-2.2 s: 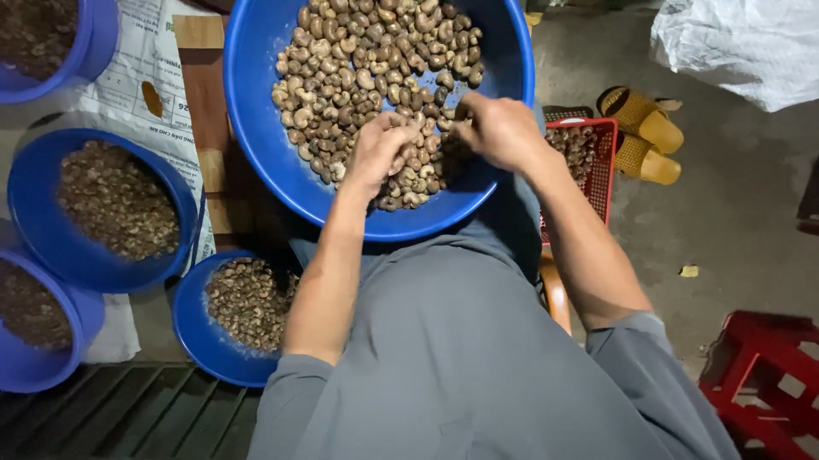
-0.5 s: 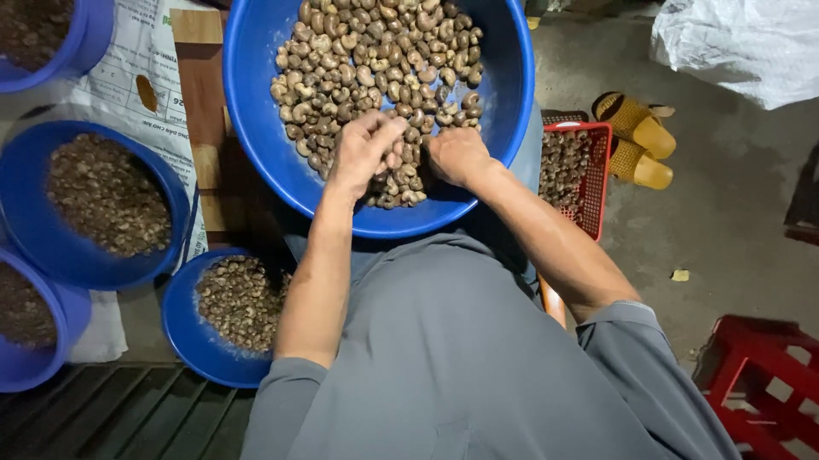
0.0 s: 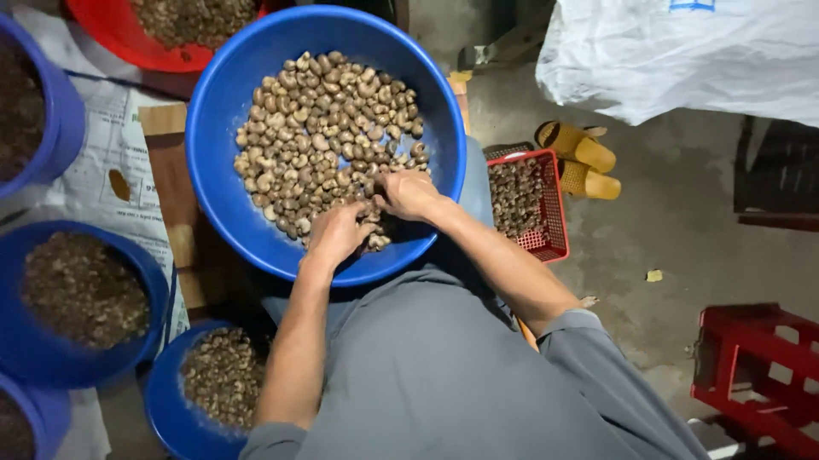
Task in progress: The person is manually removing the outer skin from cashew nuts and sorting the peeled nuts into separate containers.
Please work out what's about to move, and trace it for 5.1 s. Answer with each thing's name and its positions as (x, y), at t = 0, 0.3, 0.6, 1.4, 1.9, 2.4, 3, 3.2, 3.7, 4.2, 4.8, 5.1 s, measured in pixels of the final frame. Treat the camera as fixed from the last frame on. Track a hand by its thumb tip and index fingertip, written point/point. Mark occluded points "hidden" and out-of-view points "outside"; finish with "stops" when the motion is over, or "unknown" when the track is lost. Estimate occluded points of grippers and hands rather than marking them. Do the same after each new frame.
handful of brown cashew nuts: hidden (379, 183) (384, 185) (376, 199) (371, 206) (380, 201) (541, 181) (533, 223) hidden hidden hidden hidden
left hand: (369, 230)/(363, 211) (375, 230)/(360, 222) (378, 226)/(361, 225) (365, 217)/(349, 220) (359, 190)/(347, 185) (367, 191)/(365, 174) (391, 204)/(392, 187) (408, 201)/(409, 186) (399, 203)/(391, 190) (392, 190)/(387, 176) (409, 207)/(407, 199) (364, 184)/(368, 174)
right hand: (375, 201)/(385, 188) (368, 183)/(373, 189) (375, 156)/(362, 169) (404, 177)/(410, 181) (356, 164)/(360, 186) (370, 155)/(362, 169) (562, 155)/(541, 158) (545, 194)/(534, 200) (524, 214)/(531, 206) (497, 167)/(500, 160) (479, 158)/(474, 149) (415, 183)/(403, 169)

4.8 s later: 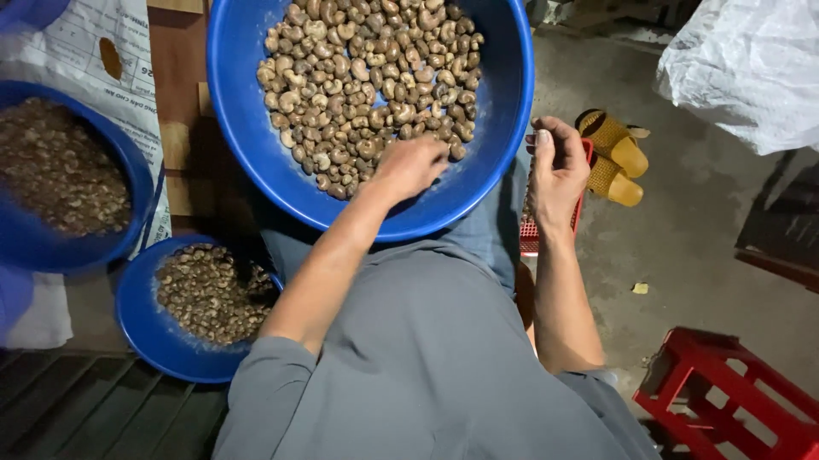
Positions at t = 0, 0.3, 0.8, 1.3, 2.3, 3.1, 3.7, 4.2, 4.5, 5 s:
handful of brown cashew nuts: hidden hidden hidden hidden hidden hidden hidden (466, 118) (517, 90) (511, 95)
small handful of cashew nuts: hidden hidden hidden hidden hidden (368, 110) (362, 106) (367, 115) (372, 119) (379, 125)
left hand: (439, 167)/(439, 158) (404, 130)/(409, 120) (406, 163)/(415, 146) (401, 164)/(401, 147) (401, 152)/(391, 145) (387, 113)/(376, 99) (384, 111)/(376, 94) (366, 85)/(371, 92) (414, 139)/(409, 141) (405, 181)/(411, 169)
right hand: (543, 132)/(540, 120) (462, 142)/(456, 124) (453, 134)/(446, 122) (426, 146)/(417, 130) (415, 146)/(423, 127) (425, 146)/(428, 140) (424, 149)/(425, 148) (462, 90)/(456, 93) (527, 51)/(508, 61) (515, 53)/(502, 60)

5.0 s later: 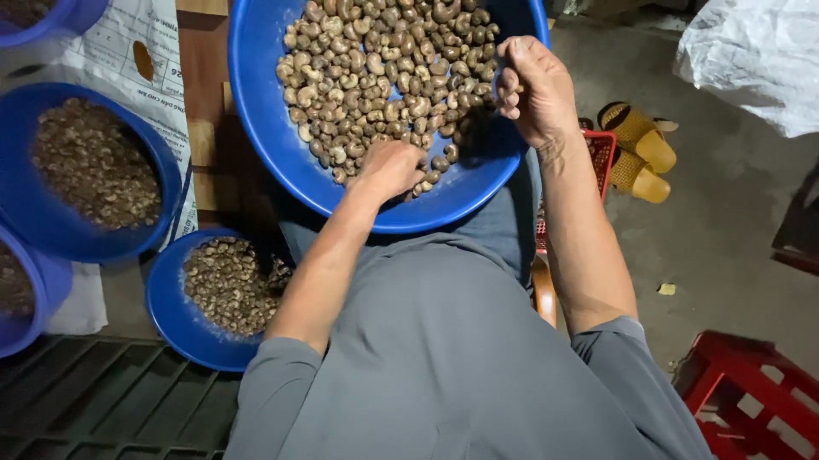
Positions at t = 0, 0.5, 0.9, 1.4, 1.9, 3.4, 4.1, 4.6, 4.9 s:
handful of brown cashew nuts: (516, 87) (477, 107) (482, 103) (488, 97) (495, 90) hidden hidden hidden (473, 99)
left hand: (415, 177)/(420, 165) (411, 135)/(411, 131) (391, 109)/(392, 113) (407, 164)/(410, 165) (414, 184)/(412, 177) (415, 142)/(422, 125) (404, 127)/(405, 121) (416, 136)/(408, 127) (398, 135)/(395, 106)
right hand: (518, 44)/(505, 52) (461, 87)/(460, 88) (430, 178)/(437, 171) (434, 132)/(442, 137) (510, 52)/(487, 71) (450, 109)/(461, 107) (439, 124)/(439, 106) (442, 88)/(453, 107) (472, 71)/(466, 85)

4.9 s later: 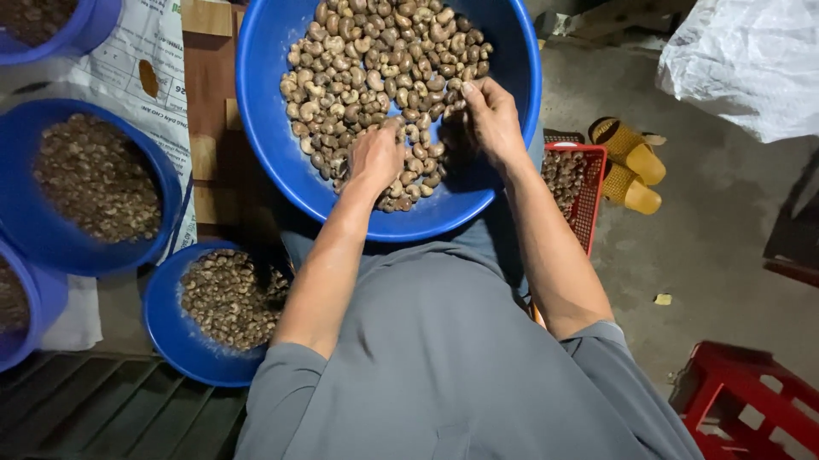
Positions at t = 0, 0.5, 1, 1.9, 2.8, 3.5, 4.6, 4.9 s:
left hand: (397, 147)/(394, 119) (411, 137)/(415, 136) (414, 129)/(408, 159) (378, 123)/(373, 114) (384, 148)/(380, 134) (363, 104)/(364, 96) (365, 115)/(367, 116) (368, 129)/(367, 139)
right hand: (469, 86)/(463, 100) (491, 70)/(475, 74) (457, 99)/(460, 92) (458, 96)/(463, 101) (420, 97)/(428, 111) (403, 162)/(387, 140) (405, 146)/(386, 137) (416, 147)/(399, 127)

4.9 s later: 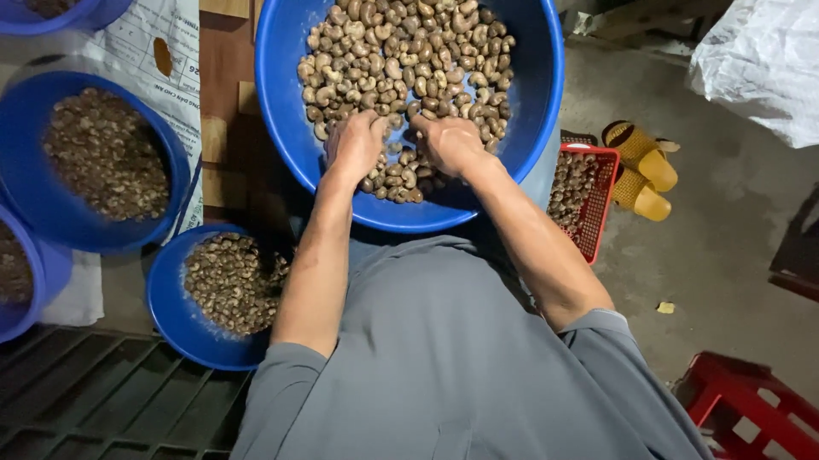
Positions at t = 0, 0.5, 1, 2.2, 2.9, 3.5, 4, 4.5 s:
handful of brown cashew nuts: hidden hidden hidden hidden (446, 148) (442, 143) (428, 148) (491, 140)
left hand: (383, 122)/(382, 133) (396, 154)/(390, 139) (402, 126)/(396, 123) (396, 152)/(392, 138) (402, 151)/(396, 143) (405, 138)/(393, 128) (437, 146)/(437, 134) (384, 143)/(384, 135)
right hand: (429, 143)/(414, 122) (431, 181)/(429, 161) (431, 164)/(426, 146) (416, 181)/(422, 160) (443, 109)/(434, 125) (458, 102)/(437, 116) (440, 102)/(415, 119) (506, 92)/(475, 103)

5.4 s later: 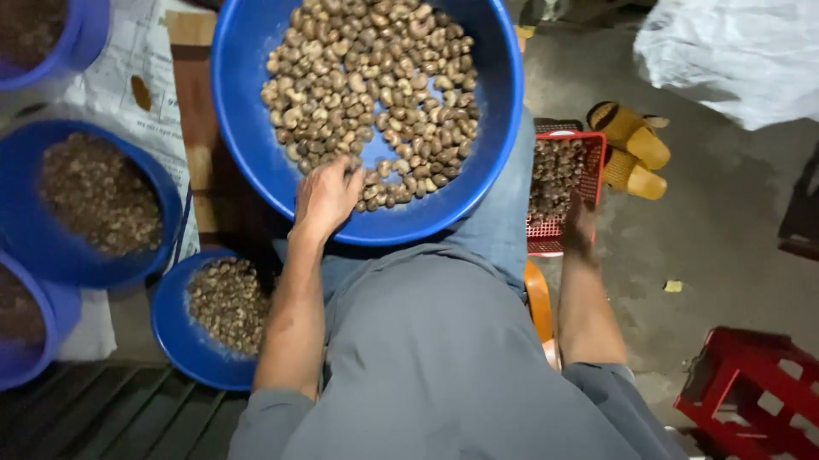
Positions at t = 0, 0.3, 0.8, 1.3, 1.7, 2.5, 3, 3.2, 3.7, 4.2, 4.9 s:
left hand: (358, 175)/(350, 178) (352, 157)/(349, 157) (344, 153)/(342, 150) (362, 173)/(363, 167) (395, 173)/(393, 162) (339, 145)/(348, 146) (356, 186)/(345, 194) (369, 180)/(356, 179) (354, 130)/(352, 148) (376, 177)/(368, 169) (336, 122)/(342, 118)
right hand: (562, 203)/(586, 184) (546, 125)/(557, 113) (377, 182)/(364, 187) (435, 155)/(430, 132) (427, 130)/(435, 118) (400, 197)/(393, 183) (419, 150)/(429, 140) (421, 136)/(426, 128) (481, 87)/(452, 87) (458, 98)/(453, 93) (431, 133)/(436, 120)

